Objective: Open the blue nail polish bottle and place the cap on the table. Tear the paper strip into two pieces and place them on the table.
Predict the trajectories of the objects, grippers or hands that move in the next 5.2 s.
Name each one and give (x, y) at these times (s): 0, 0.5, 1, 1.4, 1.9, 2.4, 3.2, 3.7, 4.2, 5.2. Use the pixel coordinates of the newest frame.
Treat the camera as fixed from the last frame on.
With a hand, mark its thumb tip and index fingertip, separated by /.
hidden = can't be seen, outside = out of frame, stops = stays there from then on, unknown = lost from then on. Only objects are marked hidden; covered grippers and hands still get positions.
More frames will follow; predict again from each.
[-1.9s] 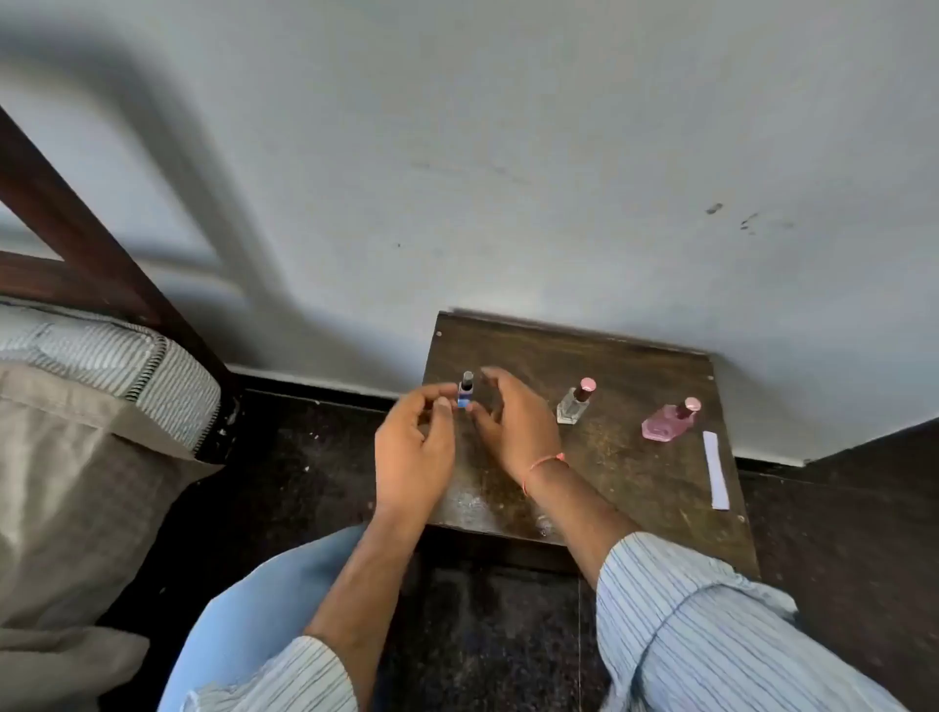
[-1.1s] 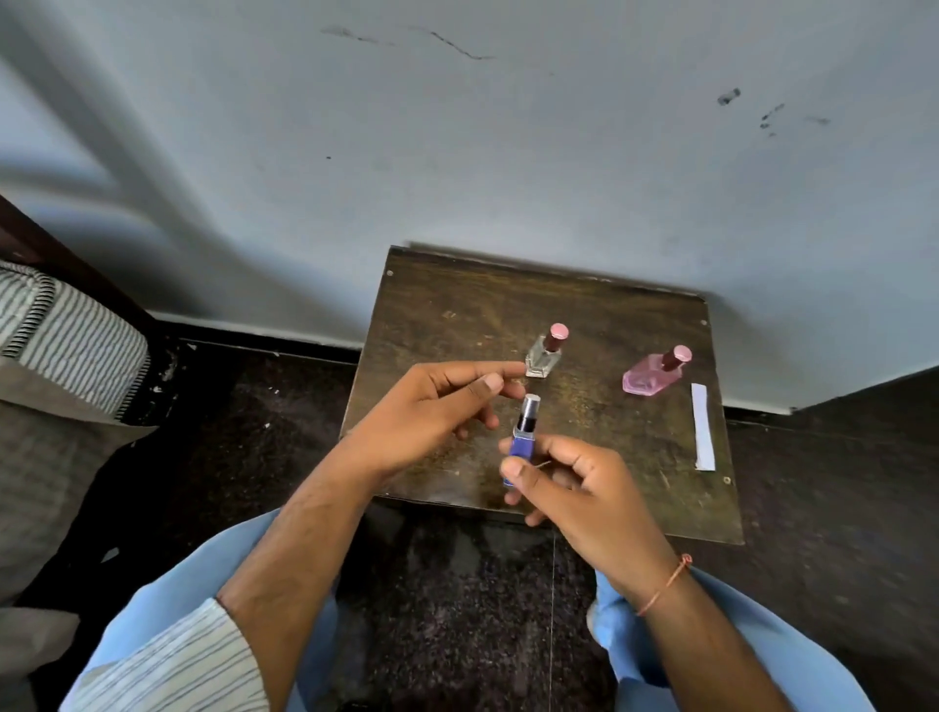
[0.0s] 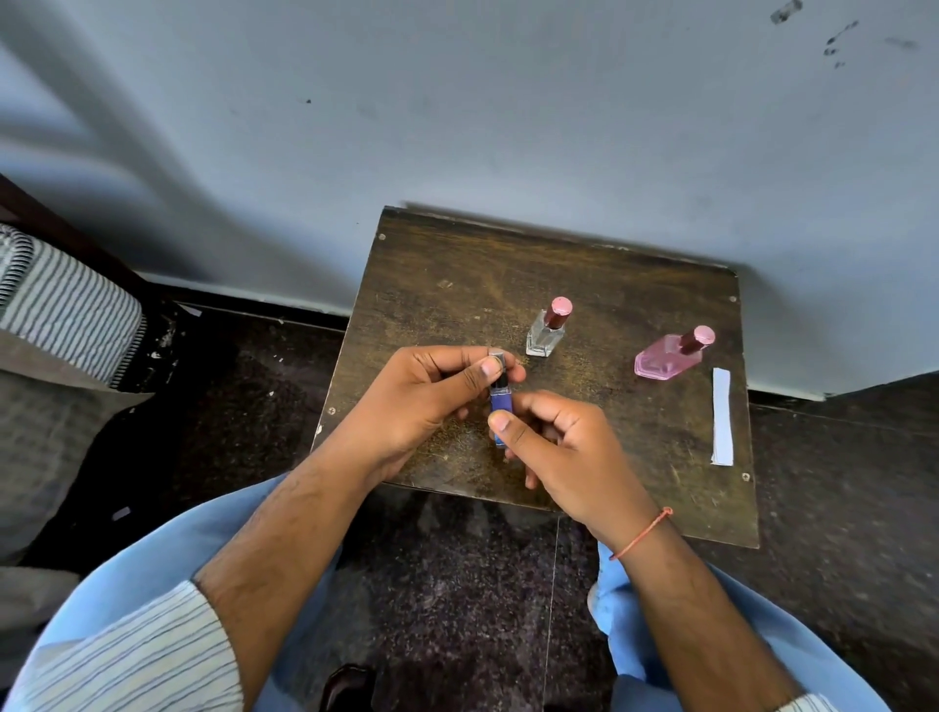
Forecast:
small blue bottle with black top: (500, 401) (513, 400) (510, 405) (515, 404) (523, 403) (502, 427) (518, 422) stops
small clear plastic cap: (497, 361) (508, 357) (451, 309) (426, 300) (420, 306) stops
stack of white paper strips: (722, 417) (722, 417) (722, 417) (722, 417) (722, 417) (722, 417) (722, 417) (724, 415) (728, 408) (526, 413)
left hand: (492, 363)/(516, 362) (495, 356)/(516, 355) (454, 320)/(449, 300) (434, 309)/(428, 295) (429, 316)/(424, 298) (447, 414)/(446, 321) (475, 384)/(496, 348) (469, 392)/(499, 360) (462, 379)/(481, 353) (533, 418)/(552, 395)
right hand: (500, 417)/(490, 413) (513, 421)/(506, 419) (509, 427)/(502, 417) (513, 427)/(508, 418) (518, 425)/(518, 404) (499, 443)/(496, 412) (595, 427)/(607, 412) (720, 425)/(737, 420) (723, 417)/(726, 424) (537, 439)/(541, 425)

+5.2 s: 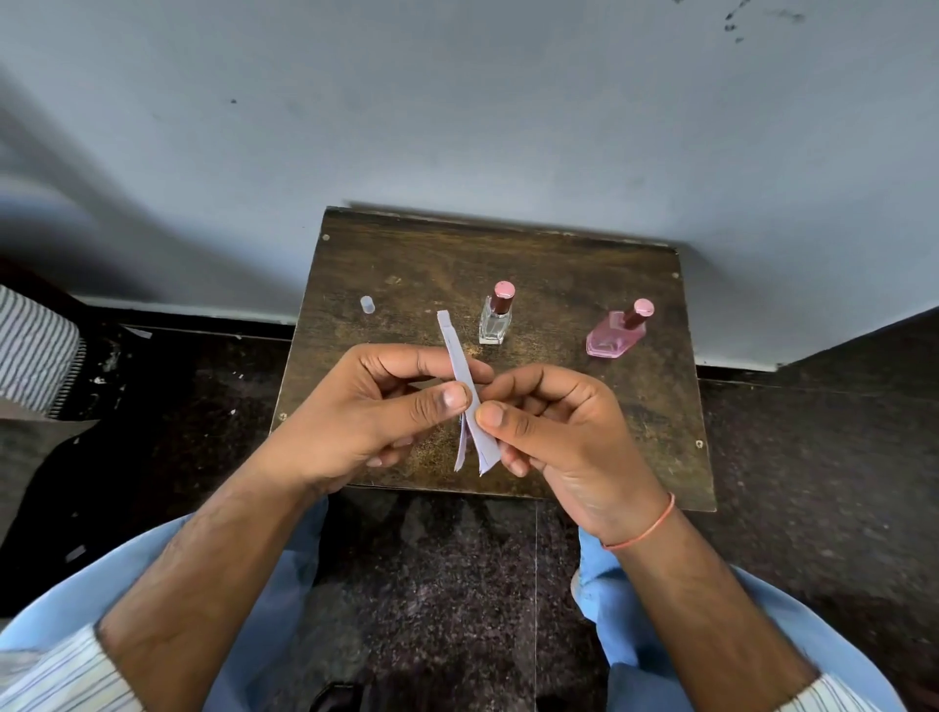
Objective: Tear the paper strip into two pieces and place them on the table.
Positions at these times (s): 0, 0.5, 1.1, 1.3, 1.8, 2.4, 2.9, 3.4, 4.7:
stack of white paper strips: (467, 393) (454, 356) (456, 368) (447, 365) (443, 351) (444, 366) (378, 319) (666, 447) (657, 406)
single white paper strip: hidden hidden (465, 361) (453, 351) (504, 358) (524, 358) (643, 304) (742, 286) (481, 393)
left hand: (468, 395)/(491, 374) (441, 356)/(468, 343) (446, 363)/(468, 351) (445, 362)/(461, 355) (437, 355)/(464, 373) (436, 369)/(456, 392) (368, 318)/(413, 336) (667, 448)/(660, 452) (374, 359)/(456, 469)
right hand: (482, 419)/(483, 405) (475, 437)/(493, 386) (490, 417)/(501, 387) (504, 400)/(504, 387) (544, 369)/(545, 364) (590, 355)/(576, 352) (709, 325)/(721, 304) (792, 327)/(806, 308) (539, 422)/(542, 412)

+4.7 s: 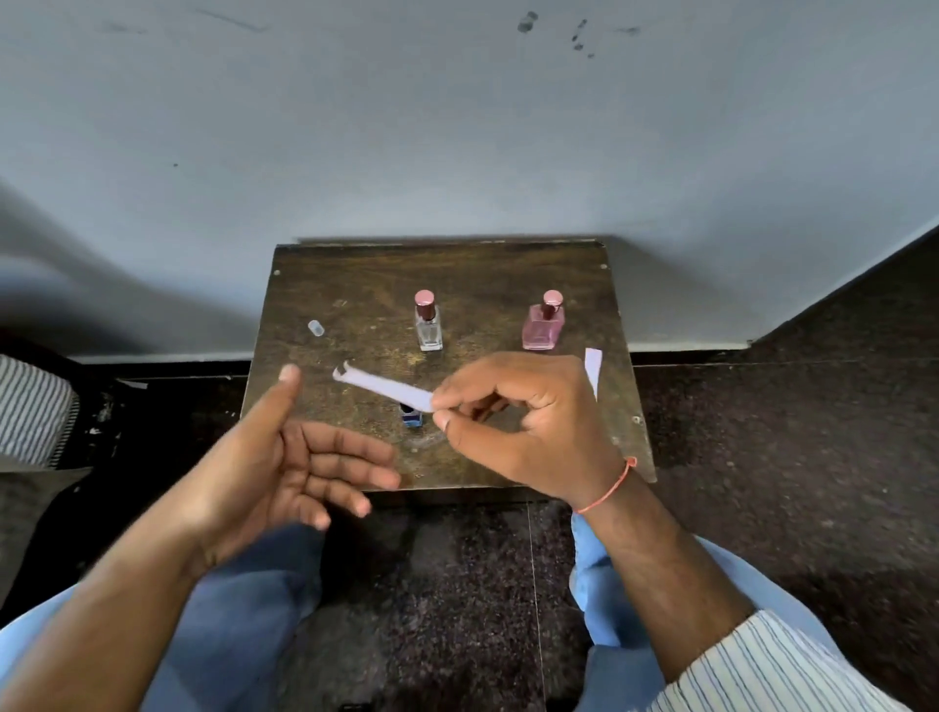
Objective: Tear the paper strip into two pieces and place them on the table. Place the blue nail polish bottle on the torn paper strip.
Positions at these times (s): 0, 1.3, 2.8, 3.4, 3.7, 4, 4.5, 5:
small blue bottle with black top: (412, 417) (412, 417) (447, 393) (443, 391) (438, 390) (447, 390) (452, 390) (435, 404)
single white paper strip: (390, 388) (360, 381) (377, 370) (376, 368) (377, 368) (381, 371) (386, 374) (395, 380)
left hand: (296, 370)/(388, 462) (350, 396)/(355, 409) (365, 383)/(373, 395) (364, 382)/(371, 392) (368, 384)/(372, 395) (369, 386)/(374, 397) (374, 391)/(378, 404) (385, 393)/(388, 402)
right hand: (448, 408)/(447, 399) (406, 428)/(406, 392) (425, 372)/(401, 359) (430, 369)/(401, 365) (427, 367)/(395, 365) (440, 353)/(402, 374) (452, 341)/(427, 387) (421, 349)/(422, 412)

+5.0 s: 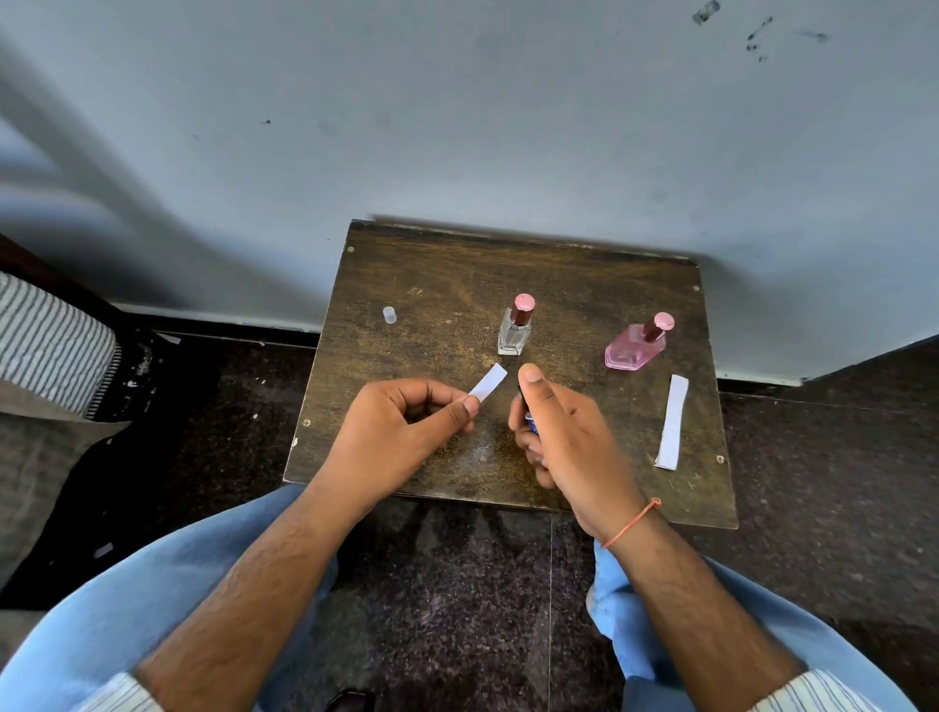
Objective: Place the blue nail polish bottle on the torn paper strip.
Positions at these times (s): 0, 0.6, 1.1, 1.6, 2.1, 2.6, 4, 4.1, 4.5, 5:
small blue bottle with black top: (530, 421) hidden hidden hidden (564, 394) (572, 395) (530, 401) (530, 400) (529, 400) (498, 410)
single white paper strip: (483, 388) (492, 398) (487, 399) (488, 399) (484, 400) (486, 408) (434, 372) (433, 373) (432, 372) (427, 382)
left hand: (470, 400)/(473, 410) (483, 412)/(486, 421) (482, 409)/(485, 418) (482, 410)/(485, 419) (478, 412)/(480, 422) (474, 414)/(477, 419) (436, 359)/(418, 368) (436, 360)/(416, 368) (425, 338)/(395, 356) (395, 318)/(386, 302)
right hand: (525, 361)/(513, 427) (533, 376)/(524, 382) (529, 378)/(518, 383) (534, 382)/(520, 384) (510, 389)/(505, 384) (510, 399)/(516, 403) (487, 396)/(489, 397) (487, 397)/(490, 396) (483, 398)/(489, 396) (500, 413)/(484, 416)

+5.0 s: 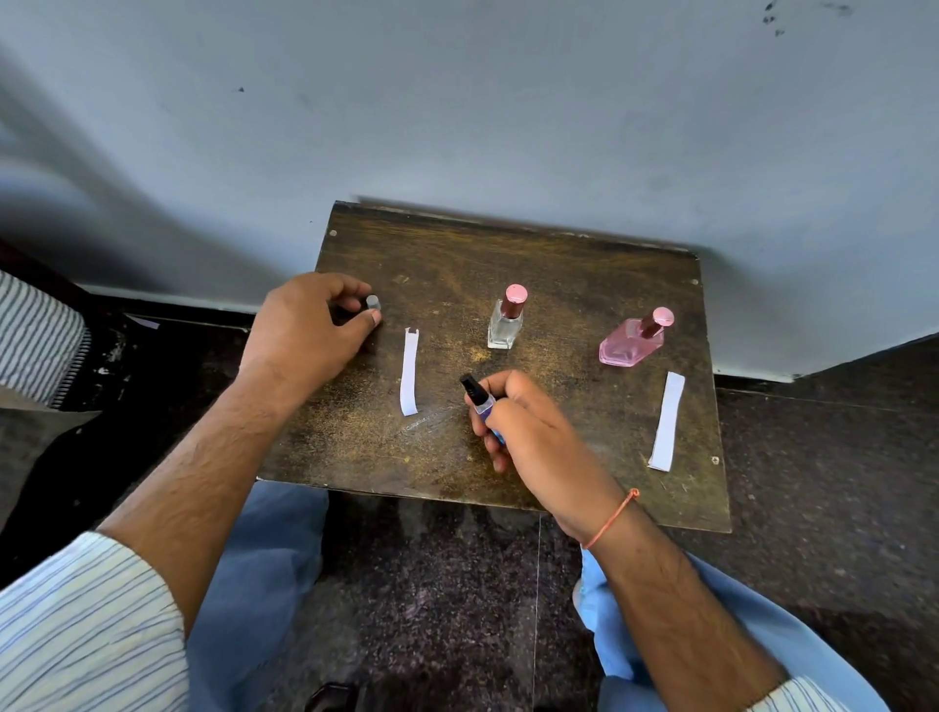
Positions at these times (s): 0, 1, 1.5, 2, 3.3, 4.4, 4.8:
small blue bottle with black top: (486, 408) (486, 366) (493, 365) (495, 365) (477, 372) (430, 341) (421, 340)
small clear plastic cap: (373, 304) (455, 317) (463, 320) (469, 324) (452, 349) (442, 324) (426, 325)
single white paper strip: (409, 371) (409, 371) (409, 371) (409, 371) (409, 371) (362, 377) (356, 379)
left hand: (379, 307)/(369, 290) (452, 330)/(450, 323) (458, 335)/(461, 329) (461, 344)/(465, 333) (411, 385)/(417, 353) (418, 386)/(377, 415) (422, 386)/(379, 414)
right hand: (488, 411)/(472, 414) (487, 385)/(488, 344) (489, 382)/(496, 340) (491, 383)/(499, 338) (470, 387)/(471, 354) (437, 351)/(447, 325) (428, 350)/(435, 326)

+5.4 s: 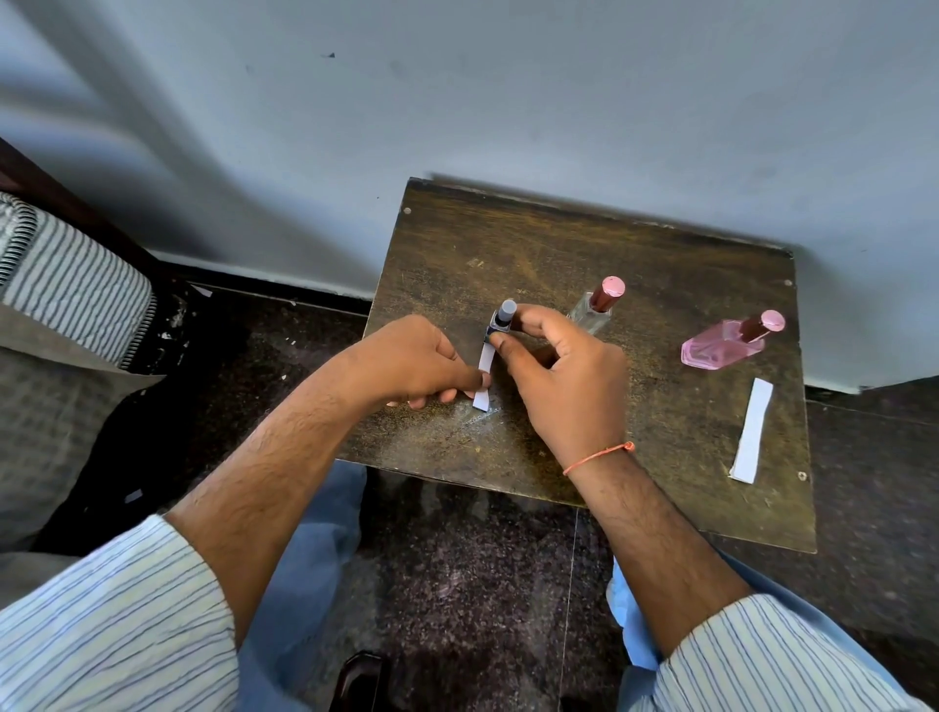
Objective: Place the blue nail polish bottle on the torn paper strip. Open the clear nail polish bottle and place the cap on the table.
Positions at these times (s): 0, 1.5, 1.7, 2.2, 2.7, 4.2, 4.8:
small clear plastic cap: (506, 310) (497, 316) (495, 310) (493, 311) (487, 308) hidden (488, 308)
left hand: (495, 377)/(451, 400) (488, 393)/(466, 414) (488, 394)/(467, 415) (487, 396)/(462, 418) (484, 409)/(460, 422) (588, 302)/(576, 252) (606, 312)/(609, 289)
right hand: (506, 335)/(514, 310) (498, 340)/(501, 314) (498, 337)/(500, 308) (497, 338)/(500, 309) (491, 334)/(496, 307) (606, 345)/(636, 306) (591, 341)/(602, 311)

